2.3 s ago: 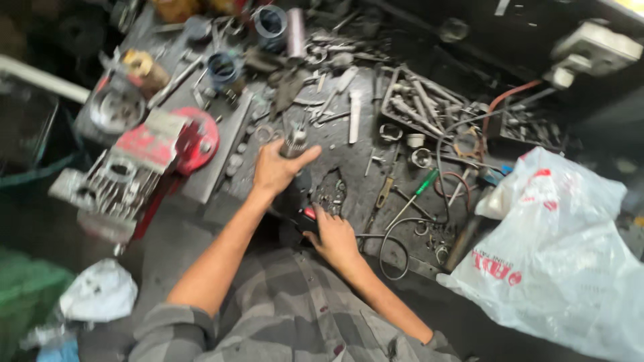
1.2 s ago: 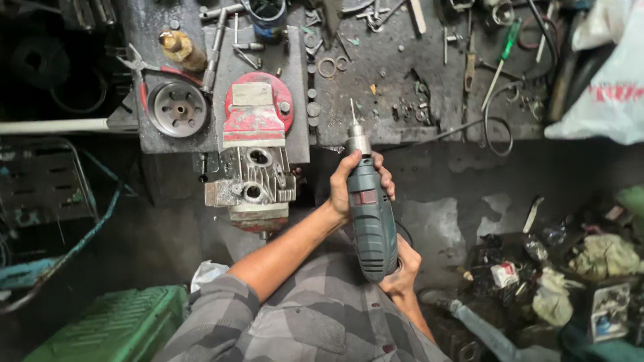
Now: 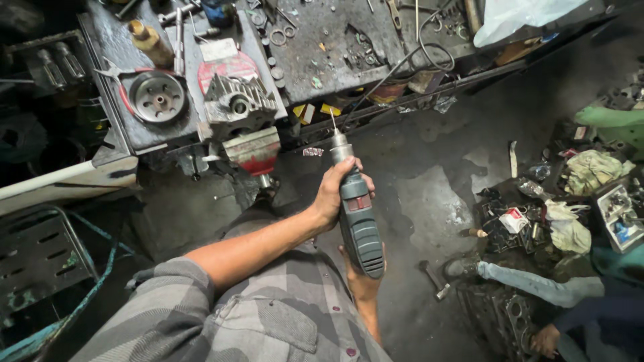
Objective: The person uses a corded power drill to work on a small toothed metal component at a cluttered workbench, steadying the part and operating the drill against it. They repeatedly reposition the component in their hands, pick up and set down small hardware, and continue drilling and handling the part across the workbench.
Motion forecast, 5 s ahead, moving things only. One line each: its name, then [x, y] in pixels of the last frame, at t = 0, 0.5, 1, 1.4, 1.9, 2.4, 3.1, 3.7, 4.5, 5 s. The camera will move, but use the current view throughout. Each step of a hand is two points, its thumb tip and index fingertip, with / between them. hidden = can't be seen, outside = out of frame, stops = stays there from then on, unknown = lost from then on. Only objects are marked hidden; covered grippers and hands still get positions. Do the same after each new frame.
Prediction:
dark teal corded power drill: [358, 213] [366, 178] [394, 61] outside outside outside outside outside stops
short thin drill bit: [333, 119] [315, 75] hidden hidden hidden hidden hidden hidden hidden hidden
left hand: [347, 159]/[360, 168] [327, 117]/[350, 125] [344, 115]/outside [266, 63]/outside [254, 51]/outside [256, 44]/outside [254, 45]/outside [255, 48]/outside [257, 48]/outside [253, 48]/outside
right hand: [341, 249]/[356, 243] [356, 222]/[371, 212] [437, 100]/[493, 41] [366, 8]/outside [376, 4]/outside [379, 10]/outside [380, 13]/outside [384, 14]/outside [382, 14]/outside [385, 11]/outside

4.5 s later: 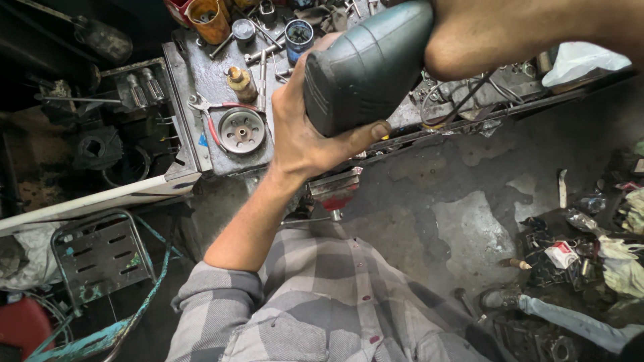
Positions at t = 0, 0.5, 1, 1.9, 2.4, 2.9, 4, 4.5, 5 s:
dark teal corded power drill: [360, 70] [358, 71] [452, 45] [478, 290] [427, 163] [406, 105] [410, 60] [404, 65] [409, 71]
T-shaped metal chuck key: [438, 33] [438, 33] [438, 33] [438, 33] [438, 33] [438, 33] [421, 39] [395, 63] [401, 56]
short thin drill bit: hidden hidden hidden hidden [431, 67] [381, 106] [384, 32] [386, 43] hidden
left hand: [386, 125]/[338, 42] [383, 126]/[339, 43] [461, 138]/outside [484, 318]/[513, 287] [436, 133]/[435, 132] [410, 83]/[403, 85] [399, 49]/[389, 16] [402, 55]/[385, 35] [408, 38]/[388, 23]
right hand: [487, 85]/[445, 53] [489, 82]/[442, 44] [543, 88]/outside [452, 327]/[458, 305] [446, 216]/[457, 164] [419, 122]/[412, 92] [419, 27]/[416, 26] [407, 43]/[397, 47] [392, 29]/[389, 29]

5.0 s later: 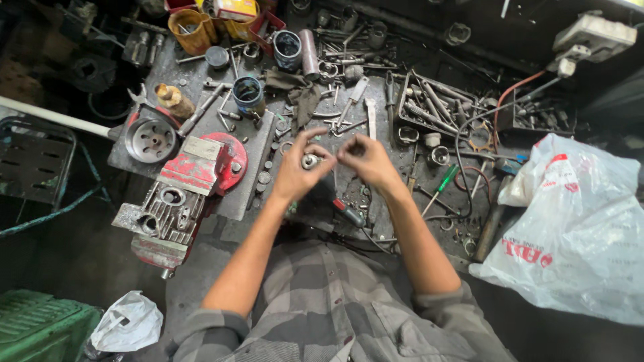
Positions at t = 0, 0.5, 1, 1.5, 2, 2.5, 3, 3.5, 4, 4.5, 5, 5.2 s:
T-shaped metal chuck key: [335, 168] [337, 164] [341, 161] [347, 153] [349, 152] [348, 151] [345, 154] [328, 152] [345, 160] [355, 158] [342, 168] [340, 168]
flat steel bar: [371, 119] [371, 119] [479, 184] [402, 215] [400, 232] [375, 183] [369, 155] [364, 160] [360, 166] [355, 171] stops
left hand: [334, 159]/[327, 134] [342, 159]/[349, 151] [344, 152]/[350, 149] [351, 149]/[356, 145] [353, 148]/[360, 142] [345, 152]/[351, 125] [341, 160]/[348, 149] [332, 163]/[315, 129] [300, 160]/[321, 140] [316, 168]/[323, 145] [328, 176]/[319, 147] [324, 178]/[321, 152]
right hand: [333, 141]/[337, 138] [358, 115]/[369, 114] [457, 178]/[452, 163] [376, 212]/[387, 214] [372, 217]/[386, 210] [362, 185]/[375, 177] [362, 153]/[371, 141] [328, 146]/[320, 146] [342, 153]/[339, 149] [347, 157]/[350, 138] [338, 167]/[339, 150] [337, 166]/[334, 149]

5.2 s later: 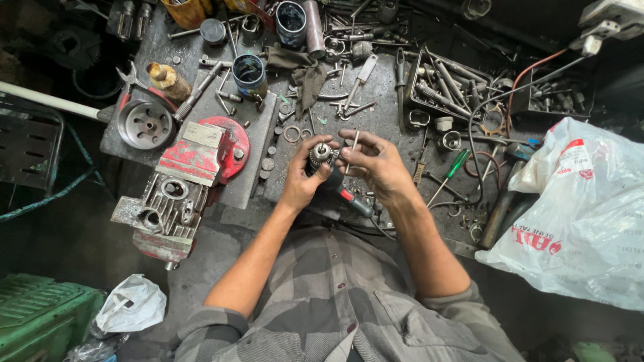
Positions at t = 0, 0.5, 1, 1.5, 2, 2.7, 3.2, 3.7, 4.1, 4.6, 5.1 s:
dark teal corded power drill: [328, 177] [327, 175] [330, 173] [329, 175] [339, 158] [332, 139] stops
T-shaped metal chuck key: [348, 154] [339, 155] [382, 132] [384, 125] stops
small case of drill bits: hidden hidden hidden hidden hidden hidden [269, 106] [280, 110] [335, 144] [383, 150] [371, 135]
short thin drill bit: [323, 147] [323, 144] [325, 143] [325, 143] [361, 142] [295, 169] hidden hidden hidden hidden hidden
left hand: [333, 165]/[329, 137] [324, 159]/[331, 129] [314, 151]/[317, 123] [338, 161]/[326, 130] [368, 112]/[345, 95] [302, 167]/[302, 153] [272, 176]/[277, 170] [252, 159]/[266, 166] [326, 161]/[298, 154] [377, 169]/[346, 161] [371, 154]/[341, 156]
right hand: [346, 153]/[343, 134] [339, 164]/[343, 163] [370, 128]/[388, 99] [336, 134]/[329, 130] [363, 144]/[361, 139] [300, 163]/[302, 156] [259, 117]/[271, 98] [267, 117]/[286, 101] [342, 155]/[368, 130] [392, 159]/[417, 120] [385, 145]/[395, 131]

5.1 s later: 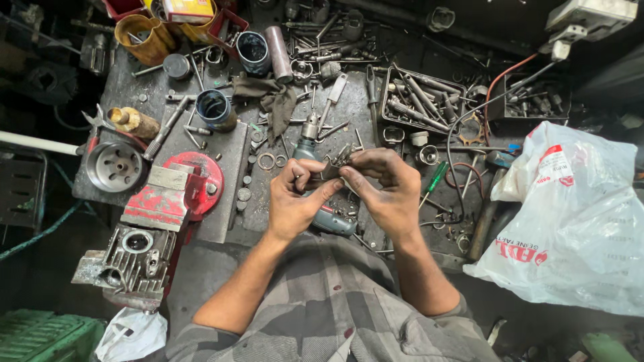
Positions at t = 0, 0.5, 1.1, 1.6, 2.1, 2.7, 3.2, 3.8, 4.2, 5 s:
small case of drill bits: [335, 165] [332, 168] [337, 175] [343, 171] [349, 180] [350, 188] [342, 209] [341, 220] [344, 206] [342, 179]
steel twist drill bit: hidden hidden hidden hidden hidden hidden hidden [336, 248] [342, 217] [352, 168]
left hand: [337, 183]/[306, 188] [337, 180]/[310, 184] [341, 183]/[308, 188] [342, 191]/[306, 190] [345, 210]/[307, 202] [344, 213]/[310, 199] [335, 212]/[302, 206] [325, 211]/[301, 213] [341, 213]/[305, 209] [342, 191]/[333, 178]
right hand: [349, 174]/[358, 159] [348, 177]/[350, 165] [358, 176]/[363, 166] [372, 167]/[374, 156] [365, 180]/[373, 162] [365, 189]/[377, 170] [359, 213]/[372, 190] [355, 234]/[368, 208] [358, 211]/[369, 194] [358, 180]/[364, 171]

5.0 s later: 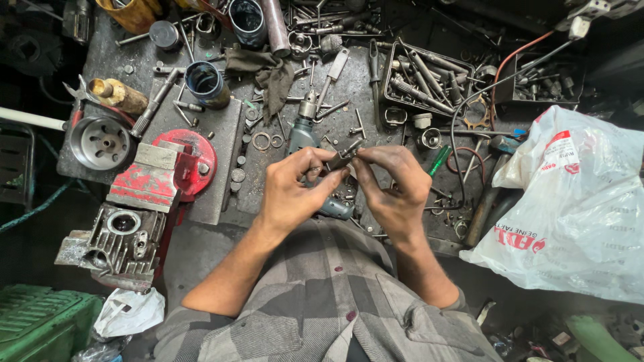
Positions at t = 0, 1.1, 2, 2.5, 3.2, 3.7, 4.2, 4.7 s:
small case of drill bits: [340, 160] [334, 180] [341, 232] [345, 262] [315, 229] [276, 217] [239, 223] [262, 215]
steel twist drill bit: [351, 148] hidden hidden [339, 270] [366, 238] [239, 134] [205, 126] [205, 126]
left hand: [340, 173]/[331, 158] [321, 160]/[333, 161] [338, 224]/[335, 224] [345, 255]/[339, 252] [319, 210]/[322, 223] [269, 185]/[282, 203] [219, 199]/[241, 212] [242, 193]/[263, 200]
right hand: [358, 161]/[364, 151] [348, 179]/[347, 171] [343, 251]/[359, 243] [351, 285]/[361, 277] [377, 246]/[391, 241] [242, 138]/[251, 136] [217, 145]/[220, 135] [272, 222]/[265, 211]

